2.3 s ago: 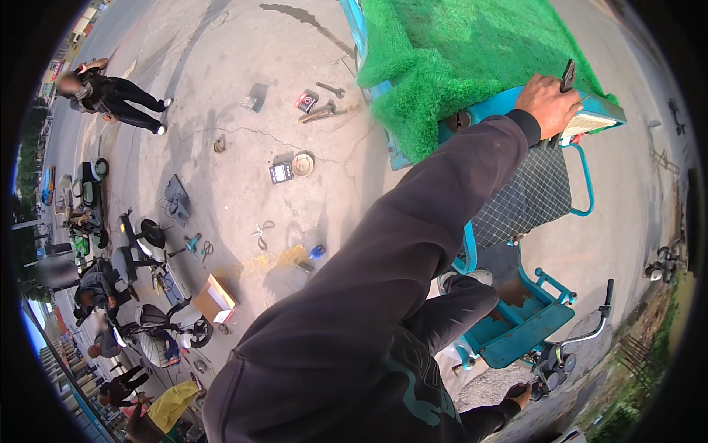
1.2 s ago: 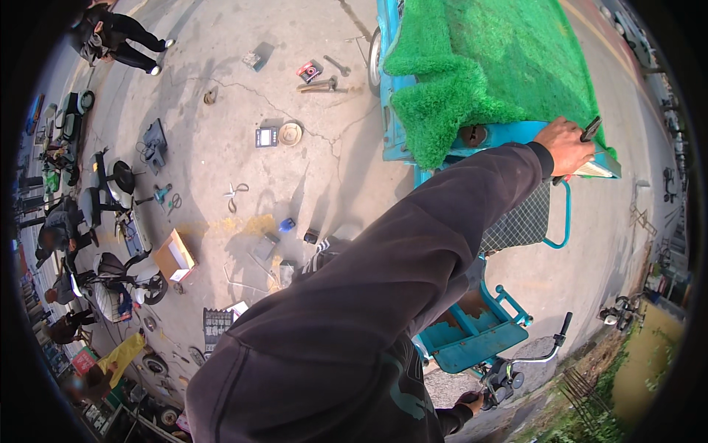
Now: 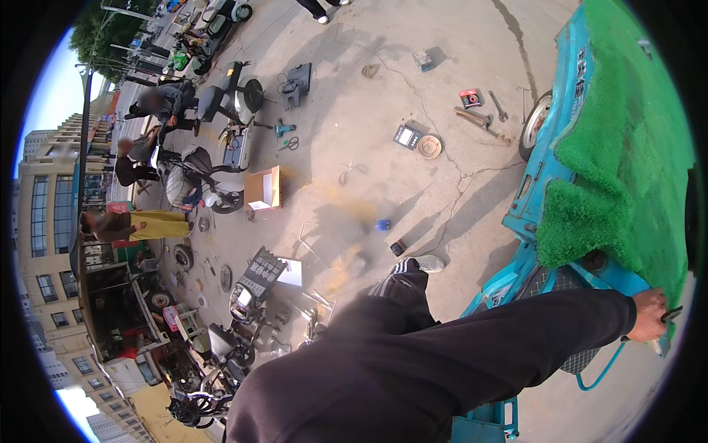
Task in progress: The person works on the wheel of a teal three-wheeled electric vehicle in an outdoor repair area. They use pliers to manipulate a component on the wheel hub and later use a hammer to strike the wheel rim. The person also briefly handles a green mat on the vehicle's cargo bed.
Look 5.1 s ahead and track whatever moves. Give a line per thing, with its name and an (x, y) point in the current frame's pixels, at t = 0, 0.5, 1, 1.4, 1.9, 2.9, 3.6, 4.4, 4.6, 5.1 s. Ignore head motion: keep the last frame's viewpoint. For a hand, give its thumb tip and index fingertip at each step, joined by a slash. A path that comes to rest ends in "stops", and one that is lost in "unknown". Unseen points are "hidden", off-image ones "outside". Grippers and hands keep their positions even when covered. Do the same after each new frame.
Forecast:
black-handled pliers: (668, 316) (671, 315) (669, 316) (670, 316) (669, 317) (670, 314) (670, 315) (668, 313) (668, 312) (632, 328)
left hand: (652, 341)/(651, 329) (655, 339)/(654, 329) (654, 338)/(653, 330) (654, 339)/(654, 330) (653, 339)/(653, 330) (656, 337)/(655, 328) (655, 338)/(654, 329) (653, 334)/(653, 326) (654, 336)/(654, 326) (661, 322)/(663, 315)

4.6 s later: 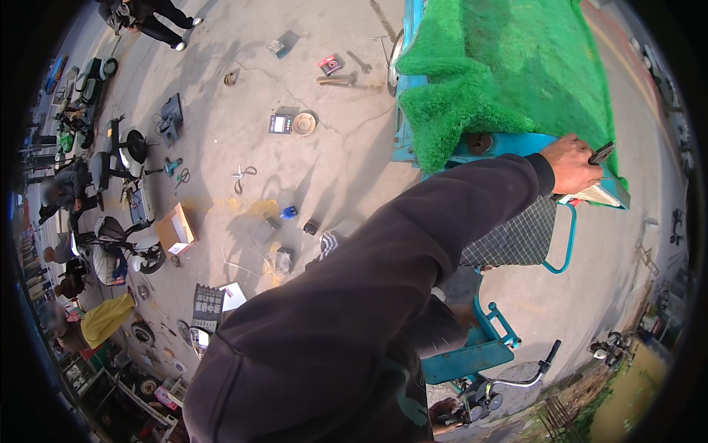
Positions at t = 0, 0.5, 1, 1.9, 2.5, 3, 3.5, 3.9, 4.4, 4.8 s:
black-handled pliers: (598, 156) (562, 187) (571, 176) (587, 157) (596, 155) (584, 163) (573, 172) (564, 180) (553, 189) (590, 157)
left hand: (594, 184)/(588, 175) (594, 167)/(592, 160) (591, 162)/(589, 152) (592, 177)/(589, 169) (593, 182)/(590, 174) (593, 181)/(591, 171) (593, 165)/(591, 151) (590, 156)/(589, 142) (593, 172)/(591, 163) (592, 179)/(589, 171)
right hand: (459, 419)/(462, 408) (457, 420)/(463, 409) (452, 406)/(448, 407) (454, 407)/(450, 407) (448, 428)/(450, 408) (444, 424)/(452, 404) (446, 415)/(451, 407) (448, 406)/(445, 407) stops

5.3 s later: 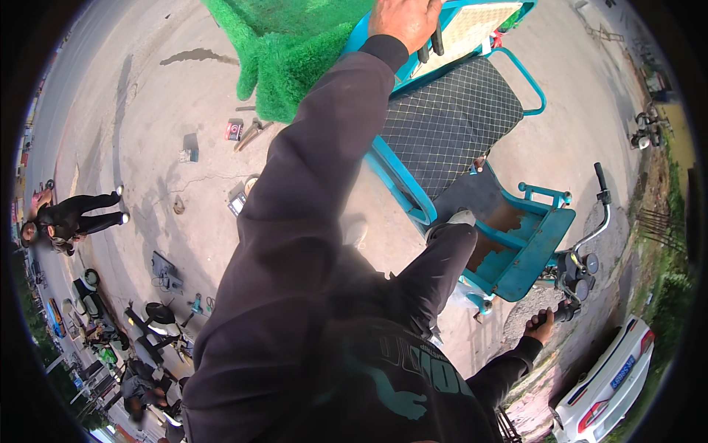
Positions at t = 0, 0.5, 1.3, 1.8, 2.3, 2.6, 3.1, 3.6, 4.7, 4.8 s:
black-handled pliers: (433, 35) outside (404, 1) (406, 3) (410, 5) (405, 2) stops
left hand: outside (430, 1)/outside (424, 5)/(420, 1) (426, 7)/(421, 3) (429, 8)/(423, 5) (424, 6)/(420, 1) (416, 9)/(414, 4) (418, 5)/(414, 1) (423, 5)/(419, 1) (425, 6)/(421, 1)
right hand: (550, 309)/(547, 312) (543, 309)/(540, 311) (539, 305)/(536, 307) (539, 305)/(536, 306) (539, 304)/(535, 306) (537, 305)/(535, 307) (467, 315)/(455, 313) (495, 312)/(481, 302) (539, 305)/(537, 305) (539, 305)/(536, 305)

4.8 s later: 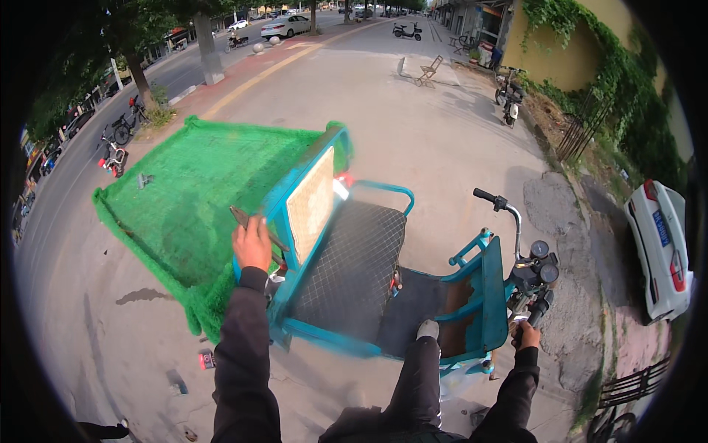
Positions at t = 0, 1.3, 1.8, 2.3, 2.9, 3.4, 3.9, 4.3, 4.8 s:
black-handled pliers: (251, 227) (239, 224) (281, 360) (284, 442) (246, 420) (146, 386) (166, 351) (157, 361) (192, 365)
left hand: (263, 221)/(260, 219) (245, 215)/(240, 210) (281, 347)/(287, 352) (291, 435)/(296, 440) (247, 413)/(256, 412) (146, 380)/(151, 377) (147, 372)/(151, 374) (145, 351)/(148, 354) (167, 345)/(171, 348)
right hand: (522, 322)/(521, 324) (464, 398)/(460, 402) (456, 404)/(458, 406) (452, 379)/(456, 376) (285, 425)/(283, 405) (175, 395)/(171, 383) (159, 364)/(168, 363) (150, 367)/(155, 372) (188, 371)/(195, 375)

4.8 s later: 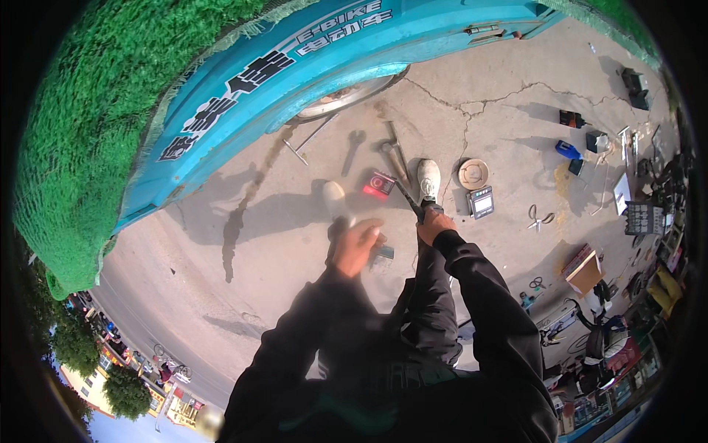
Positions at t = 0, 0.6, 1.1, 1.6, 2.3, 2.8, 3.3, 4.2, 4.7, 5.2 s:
black-handled pliers: (414, 206) (398, 130) (403, 128) (401, 126) (402, 124) (416, 132) (415, 143) stops
ball-peen hammer: (396, 162) (396, 162) (396, 162) (396, 162) (396, 162) (396, 162) (395, 160) (472, 171) (444, 164) (442, 163)
long steel chisel: (399, 152) (399, 152) (399, 152) (399, 152) (399, 152) (399, 152) (399, 152) (399, 122) (381, 113) (391, 111)
small metal cotter pin: hidden (362, 134) (366, 111) (337, 111) (333, 98) hidden hidden hidden hidden hidden
left hand: (375, 229)/(380, 223) (363, 141)/(369, 137) (365, 116)/(370, 113) (338, 116)/(345, 115) (336, 102)/(340, 98) (368, 149)/(369, 146) (380, 134)/(375, 134) (430, 166)/(424, 156) (407, 137)/(397, 134) (415, 140)/(411, 135)
right hand: (419, 220)/(428, 213) (414, 141)/(417, 139) (419, 137)/(425, 127) (422, 134)/(424, 129) (420, 133)/(422, 128) (429, 141)/(436, 135) (390, 164)/(395, 160) (472, 166)/(474, 164) (442, 166)/(450, 161) (438, 166)/(448, 160)

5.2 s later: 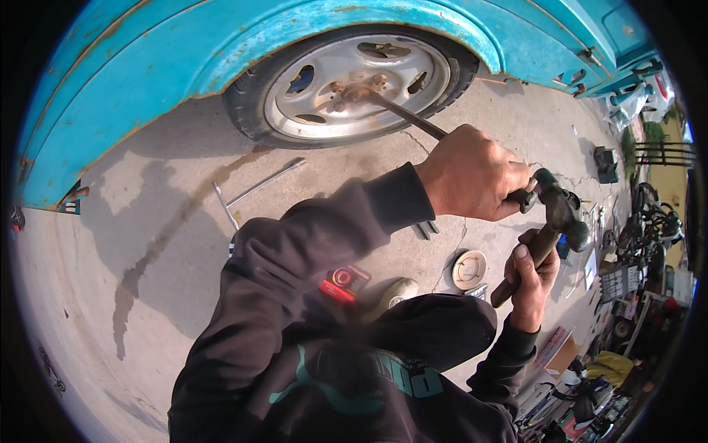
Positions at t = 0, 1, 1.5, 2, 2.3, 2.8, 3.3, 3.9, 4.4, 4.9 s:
ball-peen hammer: (545, 238) (595, 250) (587, 242) (561, 238) (611, 260) (645, 327) (593, 260) (503, 245) (520, 248) (590, 236)
long steel chisel: (451, 142) (467, 127) (474, 129) (460, 118) (479, 131) (480, 130) (471, 148) (442, 202) (476, 153) (475, 138)
left hand: (509, 193)/(509, 182) (515, 128)/(480, 135) (509, 131)/(481, 136) (506, 113)/(477, 120) (513, 123)/(485, 129) (515, 125)/(486, 130) (504, 143)/(472, 146) (468, 221)/(446, 216) (503, 148)/(473, 148) (498, 129)/(473, 131)
right hand: (520, 247)/(523, 239) (582, 253)/(574, 226) (582, 244)/(551, 233) (572, 237)/(546, 245) (604, 259)/(576, 244) unknown

